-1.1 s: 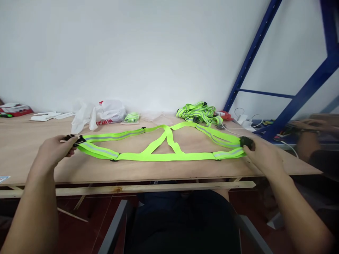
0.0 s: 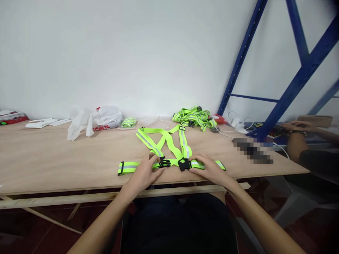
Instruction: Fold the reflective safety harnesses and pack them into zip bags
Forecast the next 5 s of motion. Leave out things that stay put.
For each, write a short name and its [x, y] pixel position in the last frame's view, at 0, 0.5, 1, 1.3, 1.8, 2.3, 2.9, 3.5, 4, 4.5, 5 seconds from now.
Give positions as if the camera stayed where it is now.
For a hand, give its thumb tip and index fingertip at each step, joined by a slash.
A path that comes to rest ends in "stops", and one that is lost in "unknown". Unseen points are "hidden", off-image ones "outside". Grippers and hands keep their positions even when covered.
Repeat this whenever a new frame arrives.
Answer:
neon green reflective safety harness: [171, 150] [173, 152] [173, 152] [174, 151] [175, 151] [175, 151] [176, 152] [176, 153] [174, 155] [174, 156] [176, 149]
left hand: [163, 167]/[161, 165] [163, 170]/[161, 166] [163, 171]/[162, 166] [165, 165]/[164, 160] [170, 164]/[169, 159] [170, 165]/[169, 159] [172, 168]/[171, 162] [174, 170]/[172, 164] [144, 182]/[147, 165] [135, 179]/[139, 166] [141, 145]/[140, 140]
right hand: [190, 168]/[188, 161] [192, 171]/[188, 162] [191, 171]/[189, 162] [192, 167]/[190, 158] [193, 164]/[192, 154] [193, 165]/[191, 156] [190, 168]/[188, 158] [186, 171]/[184, 160] [201, 177]/[195, 160] [218, 178]/[207, 166] [216, 153]/[210, 145]

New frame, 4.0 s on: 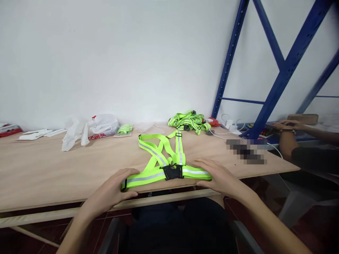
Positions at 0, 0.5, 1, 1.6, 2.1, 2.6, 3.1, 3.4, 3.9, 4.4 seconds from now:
left hand: [139, 190]/[142, 172] [130, 187]/[134, 174] [135, 152]/[135, 147] [132, 157]/[132, 153] [131, 152]/[131, 153] [129, 155]/[129, 154] [125, 184]/[129, 175] [129, 185]/[134, 173] [178, 194]/[182, 174] [174, 191]/[182, 174]
right hand: [197, 181]/[190, 164] [213, 181]/[201, 169] [208, 156]/[203, 148] [216, 154]/[215, 147] [214, 148]/[208, 144] [214, 151]/[208, 146] [212, 175]/[204, 169] [212, 177]/[205, 169] [200, 180]/[193, 170] [200, 181]/[192, 171]

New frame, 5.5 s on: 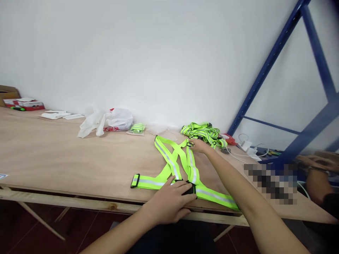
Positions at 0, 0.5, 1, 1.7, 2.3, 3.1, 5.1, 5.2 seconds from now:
left hand: [191, 211]/[197, 197] [194, 216]/[197, 199] [195, 218]/[201, 195] [164, 139]/[163, 135] [164, 140]/[163, 138] [180, 140]/[180, 135] [188, 166]/[190, 165] [185, 162]/[187, 163]
right hand: [189, 146]/[188, 142] [188, 140]/[186, 137] [182, 143]/[182, 140] [186, 197]/[181, 178] [188, 197]/[182, 181] [189, 198]/[183, 180] [187, 155]/[183, 151] [187, 157]/[183, 152]

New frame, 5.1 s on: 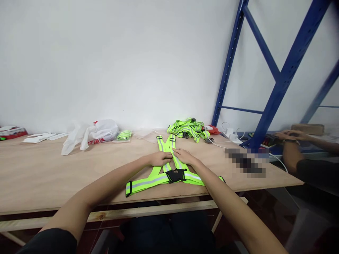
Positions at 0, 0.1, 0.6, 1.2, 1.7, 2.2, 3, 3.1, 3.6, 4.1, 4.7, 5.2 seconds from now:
left hand: [172, 161]/[175, 161] [169, 158]/[172, 159] [167, 150]/[169, 150] [169, 153]/[167, 147] [167, 149]/[166, 145] [137, 185]/[141, 166] [131, 180]/[132, 169] [134, 169]/[132, 161] [198, 170]/[194, 163] [198, 185]/[194, 179] [189, 190]/[185, 185] [185, 197]/[184, 180]
right hand: [173, 152]/[170, 149] [173, 153]/[170, 150] [172, 155]/[166, 150] [172, 154]/[166, 151] [170, 154]/[167, 150] [184, 163]/[177, 157] [176, 187]/[170, 181] [176, 188]/[169, 181] [175, 191]/[169, 186] [216, 186]/[211, 175] [213, 170]/[210, 162] [158, 162]/[160, 154]

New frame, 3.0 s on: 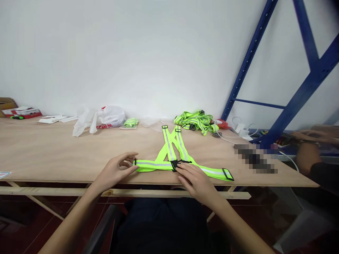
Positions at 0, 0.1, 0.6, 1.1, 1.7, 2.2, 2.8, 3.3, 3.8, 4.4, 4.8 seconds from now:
neon green reflective safety harness: [175, 155] [176, 154] [182, 153] [181, 153] [181, 154] [176, 150] [175, 149] [176, 148] [176, 159] stops
left hand: [138, 165]/[139, 154] [141, 154]/[140, 147] [205, 161]/[201, 154] [202, 175]/[199, 170] [194, 180]/[190, 175] [189, 186]/[189, 170] [168, 168]/[169, 169] [170, 167]/[175, 164] [173, 188]/[175, 177] [181, 188]/[174, 181] [177, 185]/[174, 179]
right hand: [180, 176]/[175, 169] [180, 176]/[174, 169] [179, 179]/[174, 174] [222, 179]/[217, 168] [221, 163]/[218, 155] [166, 150]/[167, 142] [162, 154]/[158, 153] [182, 168]/[176, 162] [185, 184]/[176, 174] [185, 188]/[177, 175] [183, 185]/[177, 176]

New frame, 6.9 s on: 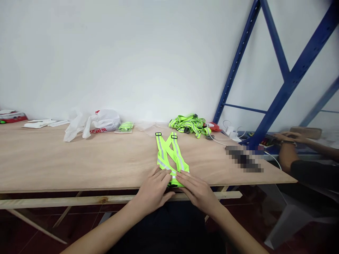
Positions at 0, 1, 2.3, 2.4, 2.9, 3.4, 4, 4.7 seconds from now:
neon green reflective safety harness: [172, 162] [171, 155] [175, 160] [175, 160] [173, 158] [174, 160] [175, 165] [175, 172]
left hand: [173, 190]/[174, 181] [171, 158]/[170, 158] [174, 168]/[172, 168] [174, 163]/[171, 166] [170, 157]/[168, 157] [175, 167]/[169, 165] [175, 177]/[173, 168] [172, 187]/[169, 181]
right hand: [182, 186]/[172, 177] [178, 161]/[175, 157] [181, 168]/[178, 168] [180, 164]/[177, 164] [179, 159]/[178, 159] [179, 165]/[175, 160] [179, 182]/[175, 162] [179, 189]/[176, 172]

